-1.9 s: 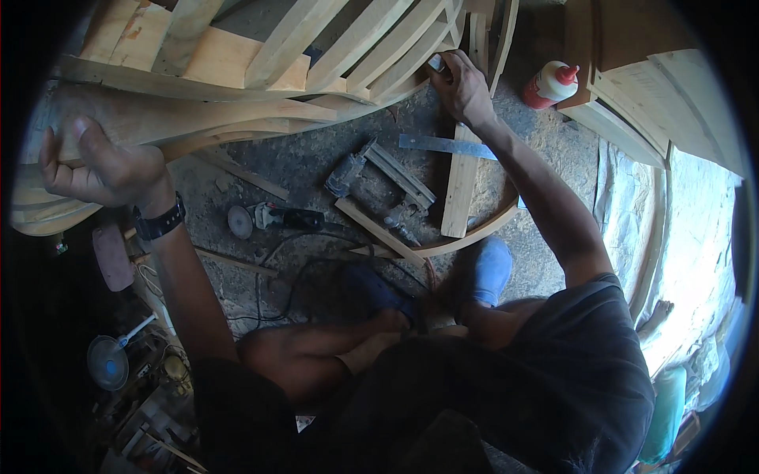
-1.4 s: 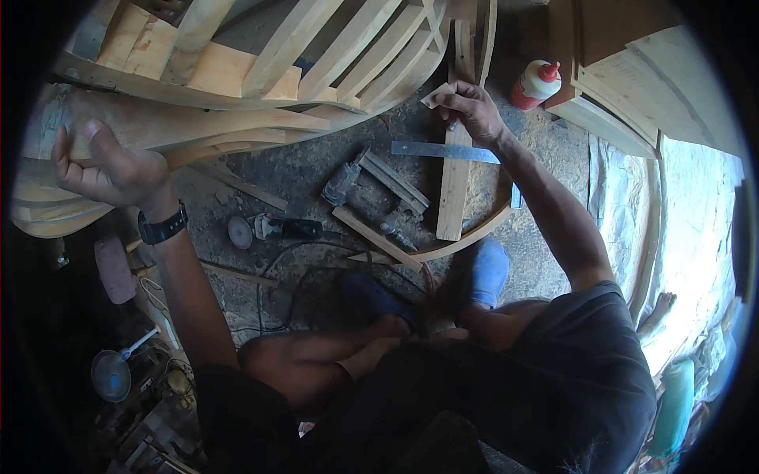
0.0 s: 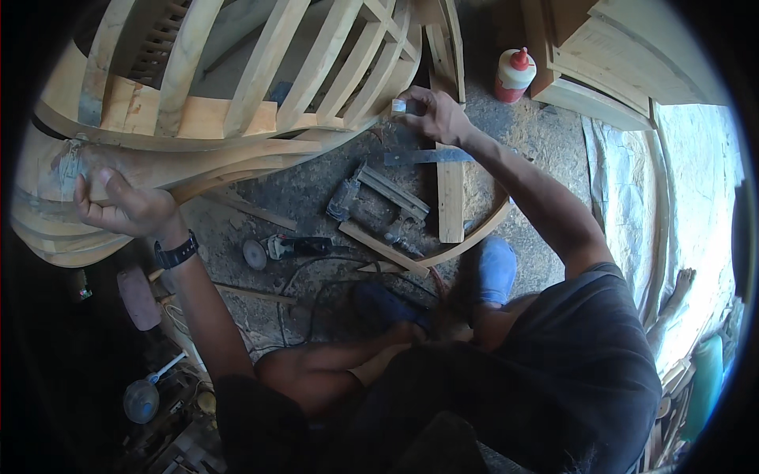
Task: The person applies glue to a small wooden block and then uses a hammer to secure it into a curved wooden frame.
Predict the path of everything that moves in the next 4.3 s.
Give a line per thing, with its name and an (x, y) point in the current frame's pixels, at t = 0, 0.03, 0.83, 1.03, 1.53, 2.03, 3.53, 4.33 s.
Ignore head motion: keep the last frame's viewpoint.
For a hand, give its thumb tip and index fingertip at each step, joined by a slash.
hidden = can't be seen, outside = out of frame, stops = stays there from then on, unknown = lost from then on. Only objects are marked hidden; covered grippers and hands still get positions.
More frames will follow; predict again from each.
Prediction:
small wooden block: (401, 107) (405, 104) (418, 108) (456, 108) (453, 98) (451, 88) (397, 87) hidden
right hand: (399, 113)/(401, 101) (403, 113)/(405, 102) (418, 105)/(421, 105) (450, 116)/(454, 102) (473, 95)/(478, 89) (448, 106)/(452, 94) (393, 96)/(403, 82) (444, 127)/(448, 116)

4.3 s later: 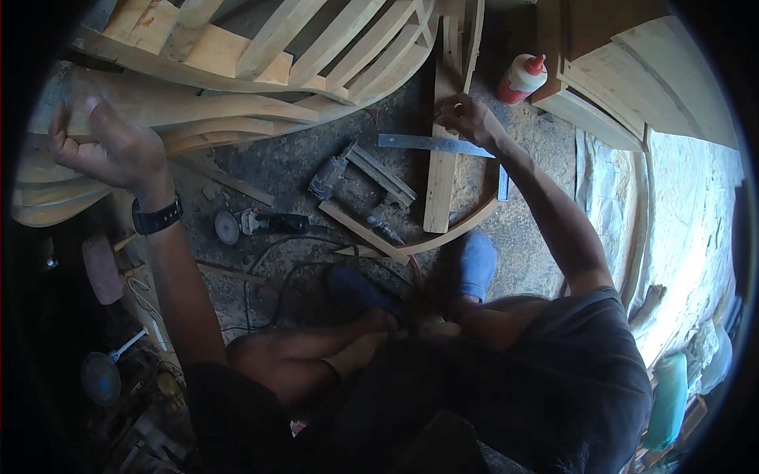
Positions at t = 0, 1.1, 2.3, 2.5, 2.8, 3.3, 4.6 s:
short curved wooden strip: (363, 231) (363, 231) (363, 231) (363, 231) (363, 231) (363, 231) (330, 200)
left hand: (96, 96)/(67, 106) (146, 157)/(91, 149) (141, 153)/(107, 129) (139, 152)/(104, 128) (133, 156)/(103, 128) (214, 204)/(222, 199) (224, 207)/(228, 202)
right hand: (441, 117)/(445, 108) (407, 159)/(408, 158) (429, 159)/(424, 150) (428, 150)/(428, 143) (432, 141)/(427, 135) (437, 145)/(438, 141) (396, 227)/(379, 219)

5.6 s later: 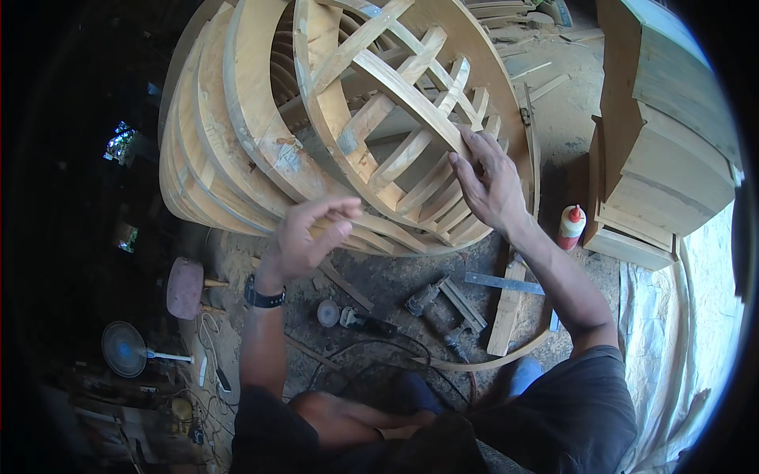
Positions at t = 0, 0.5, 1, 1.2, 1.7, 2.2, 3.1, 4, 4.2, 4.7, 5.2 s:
short curved wooden strip: (415, 101) (410, 102) (416, 110) (412, 109) stops
left hand: (344, 227)/(354, 202) (382, 51)/(377, 22) (384, 51)/(382, 33) (376, 48)/(358, 24) (409, 105)/(339, 64) (409, 103)/(347, 71) (406, 95)/(350, 69) (407, 94)/(357, 75) (411, 97)/(363, 78) (406, 90)/(359, 75) (404, 89)/(366, 77)
right hand: (458, 158)/(456, 127) (449, 157)/(448, 129) (450, 163)/(452, 136) (447, 163)/(450, 138) (448, 165)/(448, 141) (450, 170)/(452, 145) (476, 174)/(477, 165) (457, 169)/(452, 164) (454, 169)/(452, 164) (457, 171)/(456, 164) (460, 173)/(454, 166)

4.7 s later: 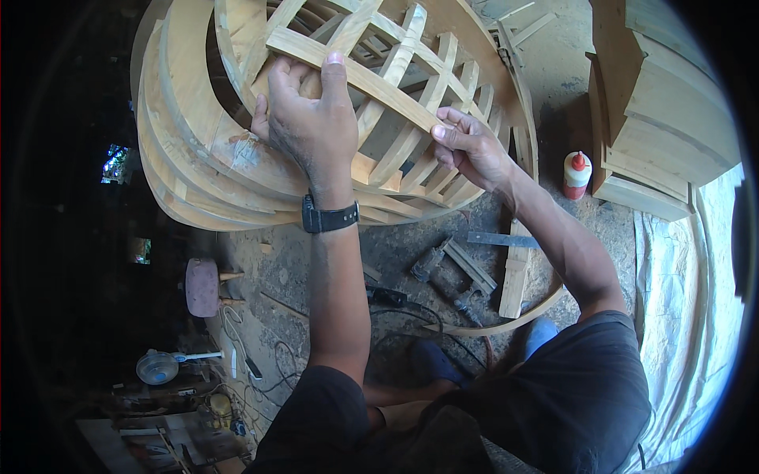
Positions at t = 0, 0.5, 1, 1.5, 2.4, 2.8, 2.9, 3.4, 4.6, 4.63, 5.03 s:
short curved wooden strip: (358, 77) (364, 75) (365, 76) (364, 77) (348, 94) (350, 101) (351, 98) (349, 95) (355, 95) stops
left hand: (348, 54)/(299, 50) (345, 54)/(305, 51) (341, 55)/(298, 48) (342, 57)/(294, 52) (324, 66)/(291, 60) stops
right hand: (434, 129)/(433, 122) (436, 131)/(431, 124) (437, 133)/(430, 122) (433, 138)/(426, 129) (420, 143)/(414, 141) (428, 143)/(411, 141) (428, 142)/(410, 139) (428, 138)/(408, 133) (441, 131)/(436, 136) (440, 131)/(441, 139) (510, 79)/(505, 90)

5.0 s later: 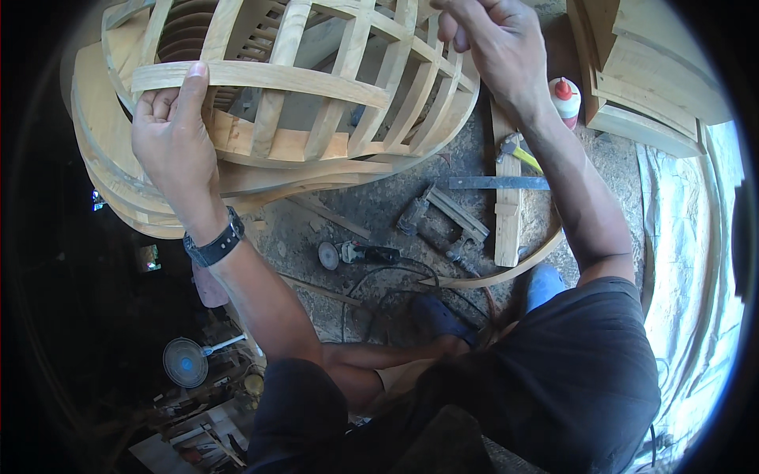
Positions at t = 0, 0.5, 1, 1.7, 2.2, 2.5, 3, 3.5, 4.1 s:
short curved wooden strip: (263, 76) (258, 76) (254, 66) (284, 46) outside outside outside outside (336, 7)
left hand: (203, 64)/(185, 70) (203, 67)/(180, 68) (212, 55)/(180, 56) (206, 53)/(154, 55) (140, 102)/(112, 105) (101, 147)/(102, 124) (128, 97)/(119, 84) (136, 83)/(128, 71) (165, 72)/(140, 69)
right hand: (443, 1)/(441, 16) (356, 104)/(350, 93) (359, 99)/(354, 86) (376, 81)/(394, 42) (381, 79)/(388, 72) (386, 80)/(398, 76) (389, 85)/(397, 75) (389, 82)/(408, 74) (381, 88)/(394, 81)

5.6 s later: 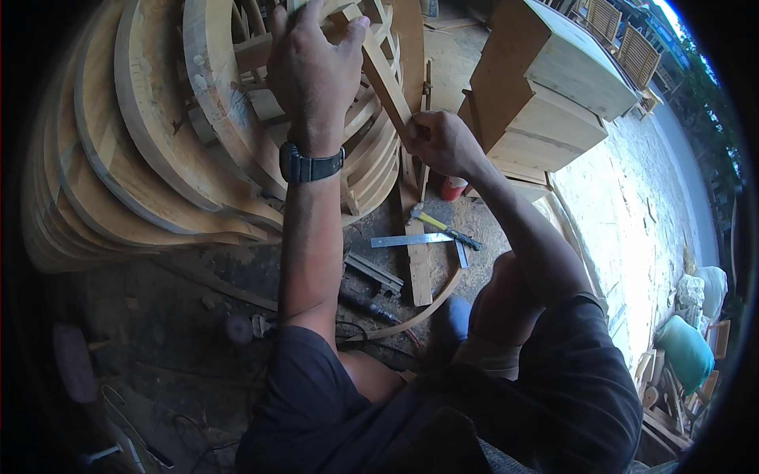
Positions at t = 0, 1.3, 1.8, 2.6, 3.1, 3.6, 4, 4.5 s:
small wooden block: hidden hidden hidden (392, 202) (374, 185) (383, 187) (375, 172) (370, 171)
short curved wooden strip: (382, 76) (380, 132) (425, 306) (449, 285) stops
left hand: (358, 21)/outside (358, 7)/(334, 15) unknown
right hand: (408, 139)/(419, 139) (403, 186)/(408, 172) (464, 301)/(461, 299) (396, 212)/(396, 202) (373, 191)/(379, 184) (381, 192)/(386, 184) (377, 178)/(379, 167) (399, 173)/(396, 164)

